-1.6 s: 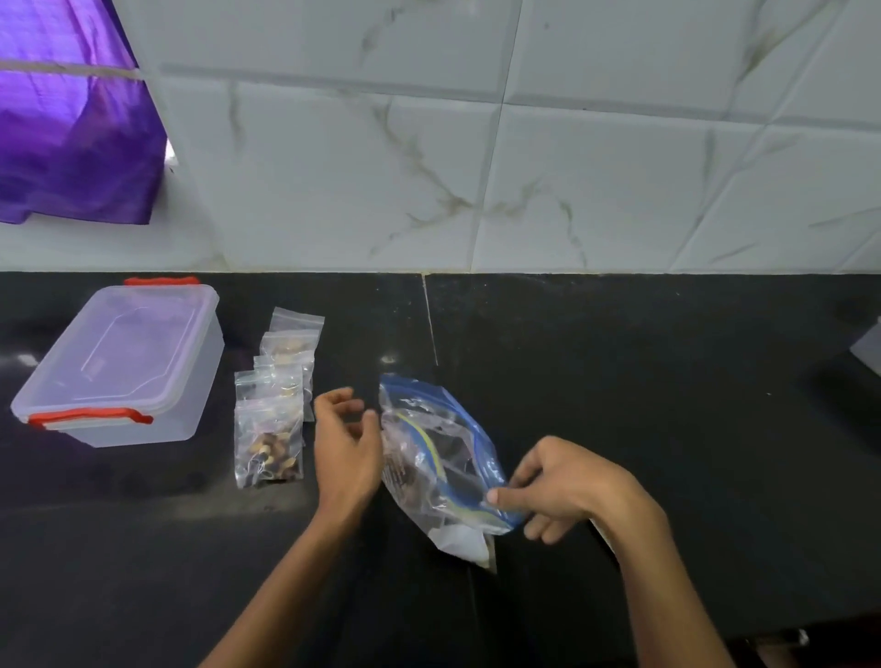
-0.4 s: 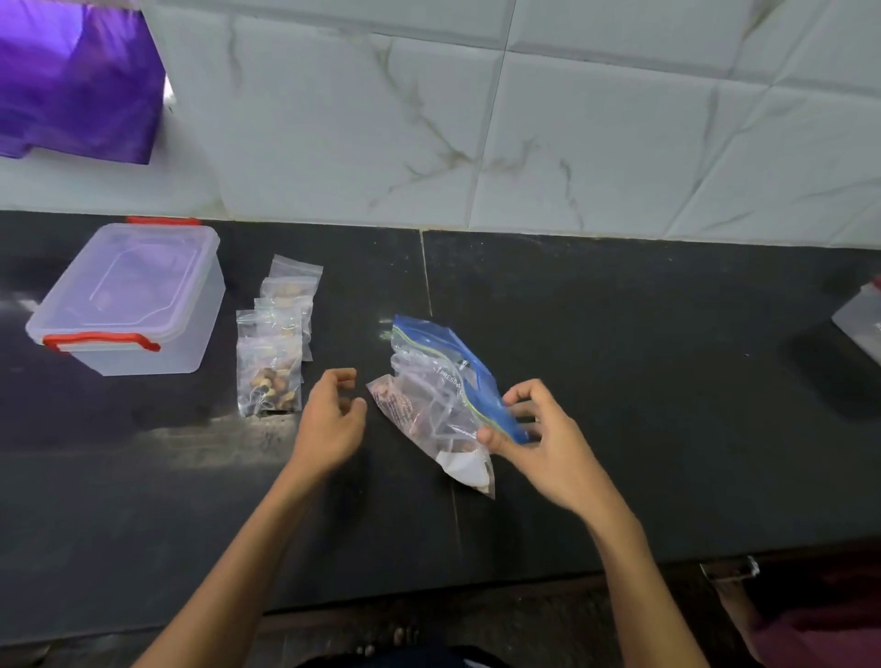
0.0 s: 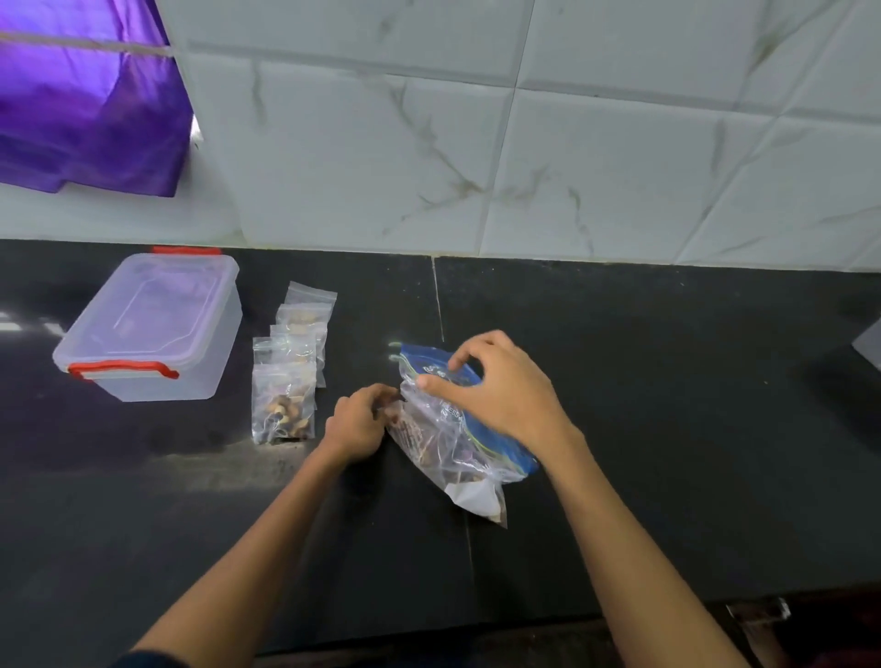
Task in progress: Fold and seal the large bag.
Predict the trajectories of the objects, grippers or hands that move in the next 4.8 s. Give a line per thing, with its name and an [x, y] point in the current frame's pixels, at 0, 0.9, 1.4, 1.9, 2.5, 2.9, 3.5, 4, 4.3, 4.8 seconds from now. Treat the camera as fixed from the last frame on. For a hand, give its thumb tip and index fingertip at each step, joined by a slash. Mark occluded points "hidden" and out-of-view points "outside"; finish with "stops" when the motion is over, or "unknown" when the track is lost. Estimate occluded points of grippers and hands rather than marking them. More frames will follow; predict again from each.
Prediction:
large zip bag with blue seal: [452, 434] [456, 365] [439, 369] [456, 358] [487, 381] [486, 371] [503, 369] [458, 396] [440, 424] [454, 422]
left hand: [386, 413]/[396, 397] [375, 394]/[380, 394] [511, 468]/[471, 468] [453, 460]/[466, 478] [487, 461]/[463, 493] [416, 377]/[408, 365] [477, 427]/[452, 390] [428, 359]/[376, 332] [396, 372]/[382, 376] [386, 376]/[385, 352]
right hand: [417, 377]/[446, 371] [510, 386]/[508, 351] [503, 380]/[507, 399] [507, 365]/[509, 384] [509, 357]/[574, 317] [520, 388]/[520, 363] [575, 345]/[586, 353] [489, 385]/[473, 399] [494, 377]/[499, 385] [413, 389]/[410, 366]

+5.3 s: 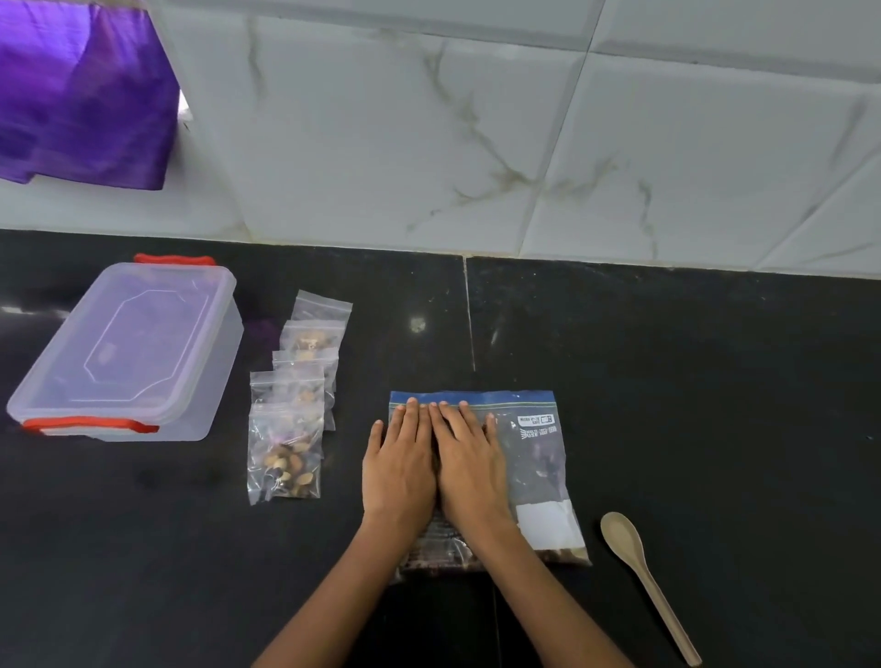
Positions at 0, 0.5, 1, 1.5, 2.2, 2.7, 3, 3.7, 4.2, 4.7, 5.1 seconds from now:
large zip bag with blue seal: [482, 479] [473, 478] [472, 480] [484, 481] [478, 479] [477, 485] [483, 488] [474, 477] [470, 467] [467, 445] [466, 438]
wooden spoon: [648, 584] [648, 584] [648, 584] [648, 584] [648, 584] [648, 584] [687, 580] [646, 595] [644, 557] stops
left hand: [432, 444]/[424, 391] [412, 444]/[406, 395] [409, 437]/[407, 392] [436, 440]/[451, 386] [388, 458]/[399, 387] [422, 426]/[379, 404] [414, 512]/[389, 533] [385, 551]/[384, 536] [422, 521]/[430, 498] [415, 488]/[423, 483] [404, 509]/[444, 466]
right hand: [425, 482]/[432, 424] [505, 425]/[502, 389] [533, 437]/[528, 393] [460, 447]/[460, 412] [559, 439]/[553, 398] [544, 425]/[564, 416] [544, 513]/[558, 514] [543, 548]/[532, 509] [543, 528]/[526, 523] [528, 461]/[503, 438] [495, 498]/[498, 473]

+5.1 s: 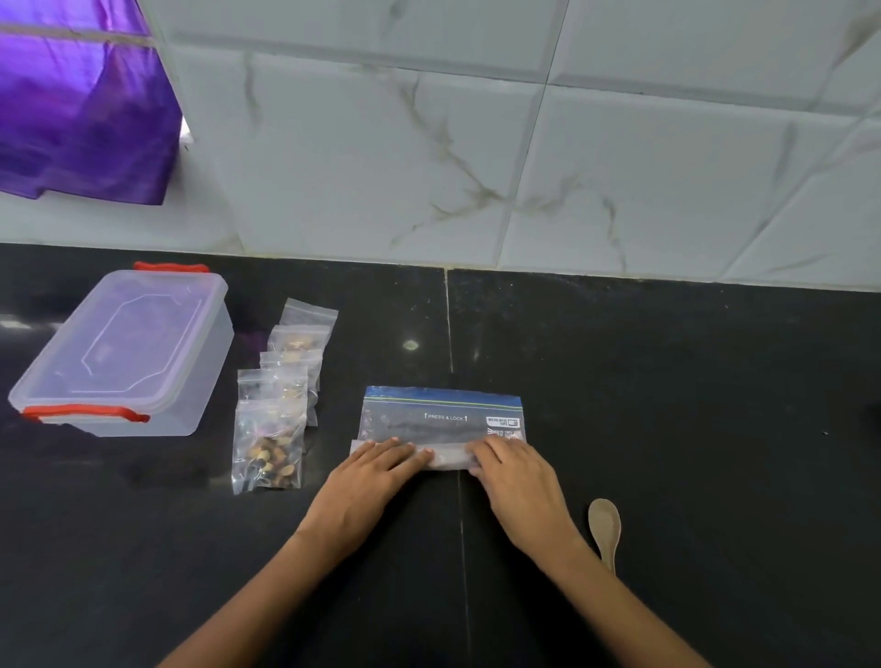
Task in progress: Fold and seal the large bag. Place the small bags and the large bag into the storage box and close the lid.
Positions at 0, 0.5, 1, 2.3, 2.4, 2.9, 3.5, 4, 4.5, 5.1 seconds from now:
large zip bag with blue seal: [440, 431] [444, 410] [452, 394] [351, 357] [352, 362] [346, 369] [324, 405] stops
clear storage box with red latches: [131, 366] [131, 366] [131, 366] [131, 366] [131, 366] [131, 366] [131, 366] [129, 363] [120, 347] [311, 467]
clear plastic box lid: [121, 340] [121, 340] [121, 340] [121, 340] [121, 340] [121, 340] [121, 340] [115, 342] [113, 338] [306, 463]
left hand: [382, 501]/[420, 459] [408, 452]/[425, 423] [415, 389]/[397, 363] [362, 418]/[337, 384] [371, 439]/[345, 401] [362, 429]/[339, 415] [174, 436]/[71, 413] [79, 376]/[56, 408] [43, 387]/[12, 384] [168, 457]/[165, 434]
right hand: [468, 488]/[471, 465] [468, 441]/[462, 431] [466, 387]/[462, 381] [357, 381]/[352, 336] [351, 359]/[349, 325] [346, 367]/[347, 337] [240, 371]/[235, 329] [171, 289]/[175, 251] [186, 256]/[171, 252] [441, 407]/[444, 379]

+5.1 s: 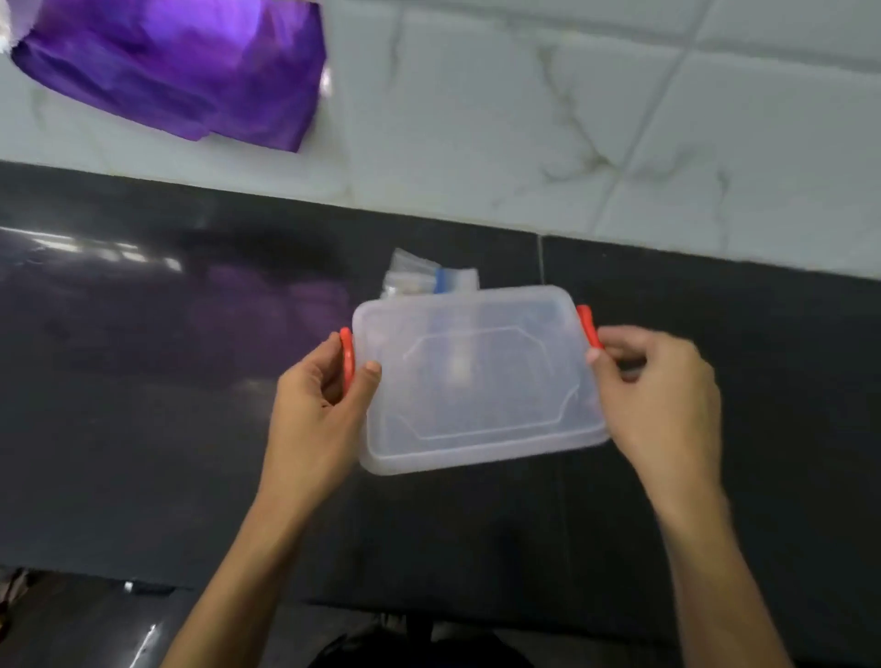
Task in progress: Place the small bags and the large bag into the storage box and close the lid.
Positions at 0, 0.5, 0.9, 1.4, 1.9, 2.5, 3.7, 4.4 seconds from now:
clear storage box with red latches: [479, 383] [517, 485] [510, 484] [515, 487] stops
clear plastic box lid: [479, 377] [520, 485] [512, 483] [518, 485] [517, 484] [520, 484] [529, 472] [604, 333]
left hand: [376, 357]/[387, 335] [428, 436]/[431, 406] [392, 444]/[404, 493] [444, 452]/[405, 408] [436, 451]/[407, 408] [429, 449]/[406, 435] [396, 436]/[403, 481] [510, 307]/[504, 324]
right hand: [596, 346]/[595, 323] [635, 488]/[632, 465] [634, 489]/[632, 466] [633, 480]/[627, 472] [644, 473]/[630, 472] [637, 496]/[637, 476] [649, 473]/[626, 499] [697, 349]/[685, 356]

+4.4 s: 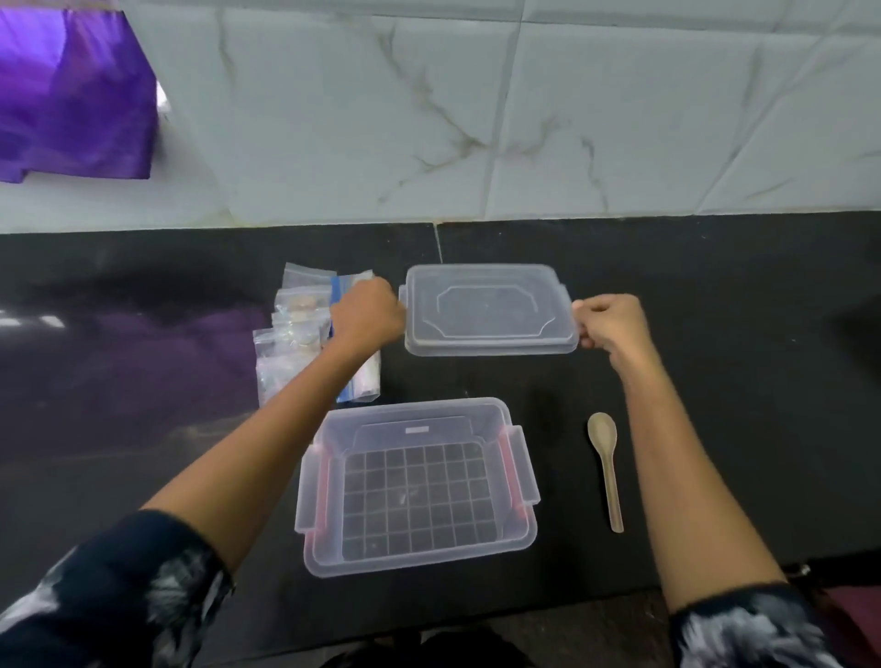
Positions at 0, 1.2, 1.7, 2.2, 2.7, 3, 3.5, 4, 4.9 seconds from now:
large zip bag with blue seal: [361, 361] [361, 361] [356, 325] [364, 285] [399, 420] [410, 433] [422, 427] [419, 452] [423, 457]
clear plastic box lid: [489, 310] [477, 350] stops
left hand: [395, 302]/[390, 321] [350, 321]/[335, 327] [376, 359]/[351, 359] [350, 337]/[331, 327] [345, 431]/[339, 428] [367, 442]/[354, 437] [363, 489]/[383, 448] [382, 463]/[398, 428] [369, 463]/[397, 434]
right hand: [578, 308]/[570, 316] [385, 271]/[396, 258] [354, 301]/[369, 278] [426, 263]/[419, 249] [477, 410]/[466, 369] [444, 514]/[417, 456] [449, 490]/[430, 458] [438, 463]/[419, 451] [441, 461]/[420, 431]

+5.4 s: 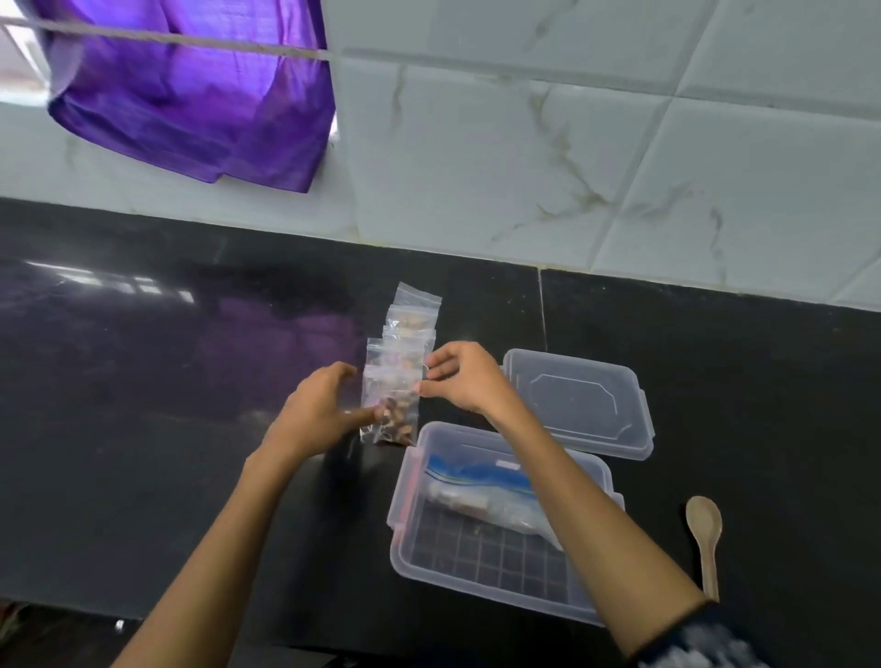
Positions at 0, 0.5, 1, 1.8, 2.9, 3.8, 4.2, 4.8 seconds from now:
small clear bags of nuts: [391, 406] [389, 395] [395, 375] [480, 484] [454, 515] stops
small clear bags of nuts: [406, 343] [406, 343] [406, 343] [406, 343] [406, 343] [408, 326] [410, 333] [418, 316]
left hand: [383, 415]/[354, 372] [391, 419]/[371, 400] [388, 380]/[370, 382] [469, 471]/[449, 477] [432, 422]/[408, 396] [399, 325]/[383, 323] [404, 340]/[388, 348] [408, 327]/[399, 314]
right hand: [411, 390]/[422, 370] [397, 411]/[414, 396] [399, 386]/[418, 392] [493, 491]/[493, 500] [471, 427]/[474, 432] [413, 332]/[418, 335] [412, 340]/[421, 354] [422, 332]/[428, 332]

